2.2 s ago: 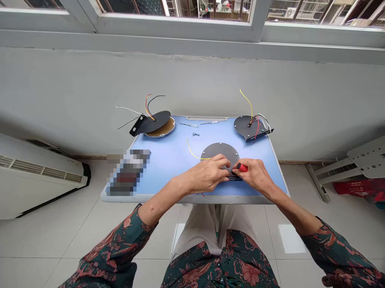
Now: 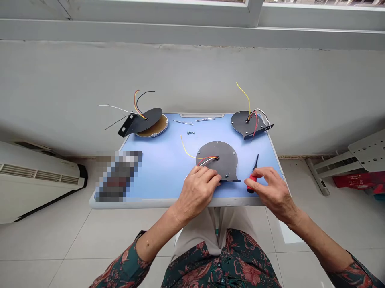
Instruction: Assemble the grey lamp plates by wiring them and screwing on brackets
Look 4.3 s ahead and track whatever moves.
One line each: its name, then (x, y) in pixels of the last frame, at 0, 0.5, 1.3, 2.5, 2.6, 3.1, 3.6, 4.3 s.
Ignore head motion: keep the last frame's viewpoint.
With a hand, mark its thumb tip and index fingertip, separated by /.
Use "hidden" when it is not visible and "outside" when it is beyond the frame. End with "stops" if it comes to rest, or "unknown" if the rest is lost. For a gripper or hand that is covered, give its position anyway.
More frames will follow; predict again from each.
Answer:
red-handled screwdriver: (253, 178) (239, 191) stops
left hand: (220, 179)/(219, 180) (219, 180)/(224, 180) (199, 173)/(195, 164) (198, 164)/(194, 151) (200, 169)/(195, 151) (199, 172)/(196, 152) (204, 165)/(199, 150) (201, 167)/(205, 154)
right hand: (257, 182)/(245, 186) (255, 189)/(238, 190) (236, 183)/(230, 177) stops

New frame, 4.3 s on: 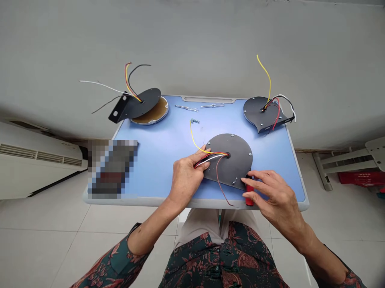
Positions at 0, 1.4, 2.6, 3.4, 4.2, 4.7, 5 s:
left hand: (207, 163)/(213, 148) (208, 162)/(215, 150) (208, 162)/(210, 146) (229, 181)/(239, 178) (229, 186)/(236, 182) stops
right hand: (248, 187)/(242, 182) (240, 176)/(238, 184) (245, 185)/(237, 186) (245, 185)/(235, 186) (245, 181)/(236, 183) (244, 177)/(236, 179) (238, 177)/(234, 182)

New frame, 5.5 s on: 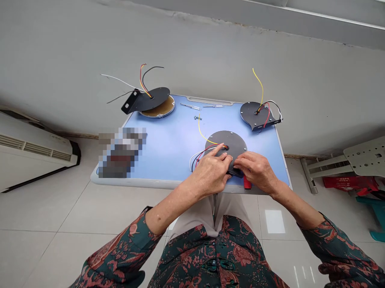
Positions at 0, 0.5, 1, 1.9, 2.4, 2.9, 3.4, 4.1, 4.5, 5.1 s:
small silver screw: hidden hidden hidden hidden hidden (235, 162) (211, 157) hidden hidden hidden
left hand: (228, 172)/(232, 166) (227, 171)/(229, 166) (226, 170)/(231, 166) (224, 168)/(229, 167) (224, 168)/(232, 165) (232, 177)/(238, 158) (197, 153)/(200, 150) (205, 156)/(206, 152) (208, 158)/(204, 154) (207, 157)/(202, 157)
right hand: (237, 163)/(234, 167) (236, 162)/(236, 166) (236, 161)/(237, 167) (233, 162)/(234, 166) (235, 168)/(230, 175) (238, 159)/(237, 163) (213, 154)/(211, 158) (211, 154)/(215, 161) (212, 156)/(216, 162) (212, 157)/(215, 161)

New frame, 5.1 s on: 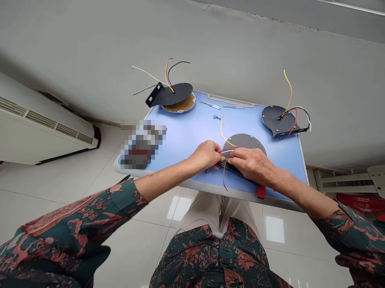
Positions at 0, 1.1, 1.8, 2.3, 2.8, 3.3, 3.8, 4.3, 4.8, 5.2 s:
red-handled screwdriver: (261, 190) (261, 190) (261, 190) (261, 190) (264, 185) (268, 187) (332, 147) (249, 138) (246, 139) (239, 139)
left hand: (224, 159)/(220, 159) (223, 158)/(226, 145) (225, 159)/(228, 149) stops
right hand: (231, 161)/(233, 166) (232, 159)/(230, 164) (237, 161)/(228, 164) (273, 178)/(262, 177) (276, 189)/(261, 189) (276, 190)/(265, 192) (312, 152)/(323, 132) (244, 143)/(249, 133) (241, 145)/(245, 134) (236, 145)/(238, 140)

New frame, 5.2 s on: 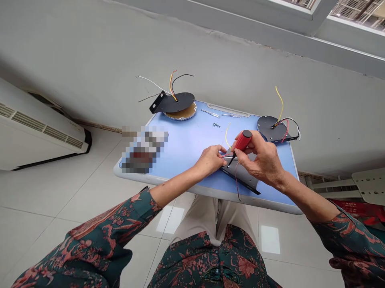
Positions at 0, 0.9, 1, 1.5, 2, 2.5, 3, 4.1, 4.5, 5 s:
grey lamp plate with wires and bracket: (242, 168) (241, 168) (241, 168) (237, 175) (237, 174) (245, 177) (246, 168) (239, 159) stops
red-handled screwdriver: (240, 145) (241, 143) (245, 146) (277, 146) (286, 152) (304, 168) (250, 154) (255, 154) hidden (379, 183)
left hand: (224, 163)/(228, 156) (224, 159)/(227, 149) (226, 160)/(230, 150) (235, 162)/(240, 167) (232, 163)/(229, 169) (230, 169)/(230, 165) (224, 168)/(223, 169) (230, 172)/(226, 178) (227, 172)/(226, 173) (215, 127)/(214, 124)
right hand: (237, 150)/(239, 146) (229, 145)/(241, 143) (230, 147)/(243, 146) (241, 149)/(241, 130) (244, 149)/(244, 145) (257, 153)/(254, 153) (245, 154)/(251, 158) (236, 146)/(251, 157) (294, 149)/(288, 157) (318, 175)/(309, 173)

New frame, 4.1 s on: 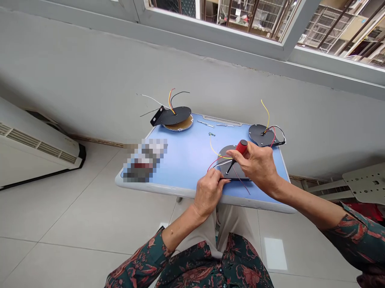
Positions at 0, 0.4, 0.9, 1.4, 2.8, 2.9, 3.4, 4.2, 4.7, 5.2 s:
red-handled screwdriver: (239, 152) (273, 152) (295, 173) (302, 175) (293, 173) (290, 173) (281, 172) (276, 160) (274, 160) (273, 157)
small silver screw: hidden hidden hidden (210, 133) hidden hidden hidden (246, 171) (248, 172) (249, 171)
left hand: (226, 176)/(222, 182) (222, 176)/(221, 177) (210, 136)/(209, 133) (207, 134)/(210, 135) (243, 169)/(247, 174) (243, 170)/(247, 173) (241, 169)/(247, 174) (242, 168)/(248, 171) (249, 168)/(250, 172) (247, 168)/(250, 172)
right hand: (229, 150)/(242, 160) (274, 149)/(270, 156) (299, 172)/(293, 171) (307, 173)/(300, 171) (298, 171)/(293, 171) (295, 171)/(291, 171) (284, 171)/(282, 171) (271, 159)/(273, 165) (268, 159)/(275, 165) (268, 152)/(287, 163)

